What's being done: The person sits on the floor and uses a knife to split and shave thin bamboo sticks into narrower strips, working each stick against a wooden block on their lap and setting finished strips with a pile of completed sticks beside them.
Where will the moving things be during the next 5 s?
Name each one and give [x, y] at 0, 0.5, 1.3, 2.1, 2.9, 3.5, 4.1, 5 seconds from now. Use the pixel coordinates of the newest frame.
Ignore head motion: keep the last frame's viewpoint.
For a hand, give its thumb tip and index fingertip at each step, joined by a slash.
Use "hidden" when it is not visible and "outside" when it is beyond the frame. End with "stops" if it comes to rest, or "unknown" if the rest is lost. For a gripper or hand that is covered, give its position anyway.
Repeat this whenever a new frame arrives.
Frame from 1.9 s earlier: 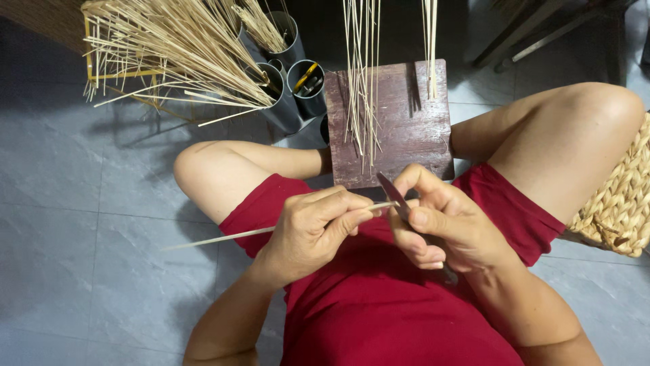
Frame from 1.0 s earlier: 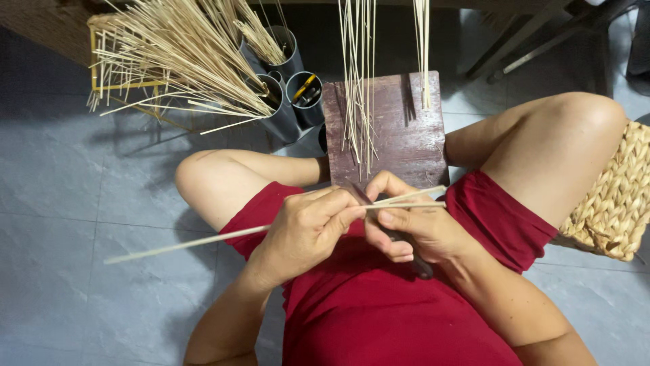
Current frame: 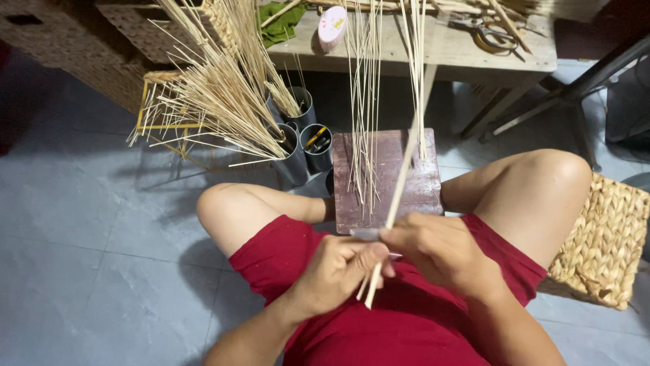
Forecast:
black-handled knife: [398, 239] [408, 211] [407, 176] [483, 132] [390, 207] [497, 154] hidden [511, 100]
thin bamboo strip: [404, 173] [386, 163] [374, 200] [351, 242] [359, 207] [456, 186] hidden [478, 123]
thin bamboo strip: hidden hidden hidden hidden [351, 214] [322, 199] [318, 181] [405, 106]
left hand: [384, 251]/[387, 267] [352, 259]/[345, 281] [378, 210]/[390, 217] [324, 273]/[326, 290] [349, 222]/[357, 227] [323, 194]/[336, 196] [318, 188]/[328, 183] [413, 77]/[401, 65]
right hand: [393, 248]/[391, 236] [383, 205]/[384, 165] [396, 178]/[417, 134] [466, 111]/[497, 74] [374, 177]/[373, 189] [502, 133]/[488, 130] unknown

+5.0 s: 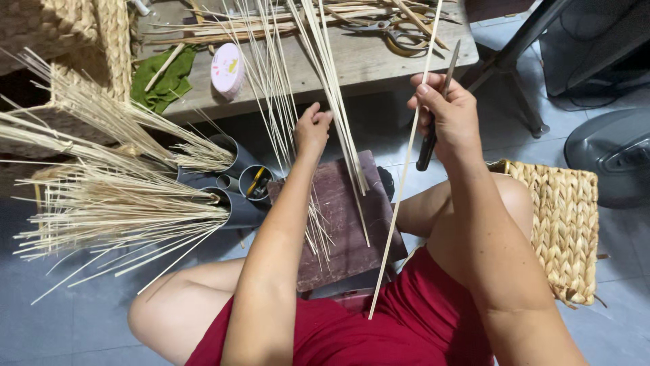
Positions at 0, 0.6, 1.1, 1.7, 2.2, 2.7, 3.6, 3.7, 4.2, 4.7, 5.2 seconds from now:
black-handled knife: [438, 107] [441, 109] [407, 189] [350, 288] [370, 305] [354, 331] [354, 335] [354, 336] [356, 333] [355, 336] [354, 340]
thin bamboo strip: [412, 137] [416, 115] [339, 202] [292, 254] [217, 347] [216, 349] [211, 350] [212, 351] [208, 354] [202, 359] [200, 360]
left hand: [336, 98]/[321, 85] [362, 234]/[376, 222] [175, 306]/[175, 283] [285, 276]/[293, 255] [292, 303]/[300, 291] [301, 318]/[296, 312] [300, 321]/[297, 313] [300, 322]/[297, 314] [301, 321]/[296, 314] [300, 322]/[296, 318] [302, 326]/[299, 322]
right hand: [420, 86]/[417, 81] [436, 80]/[433, 84] [384, 171]/[380, 172] [332, 279]/[312, 275] [371, 304]/[341, 264] [361, 321]/[320, 293] [362, 321]/[318, 299] [362, 321]/[317, 300] [367, 318]/[325, 297] [365, 324]/[325, 300] [362, 326]/[330, 307]

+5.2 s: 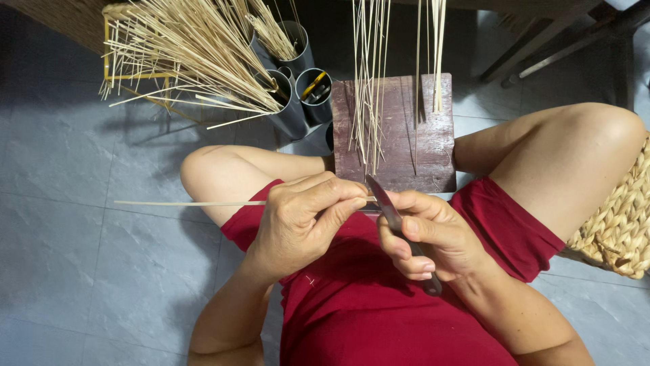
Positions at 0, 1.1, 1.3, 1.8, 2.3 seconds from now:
black-handled knife: [401, 233] [403, 218] [406, 224] [408, 232] [410, 234]
thin bamboo strip: [256, 203] [277, 212] [275, 211] [268, 210] [265, 210]
right hand: [413, 222]/[385, 198] [416, 207]/[397, 194] [420, 215]/[397, 197] [423, 222]/[393, 200] [424, 226]/[396, 204]

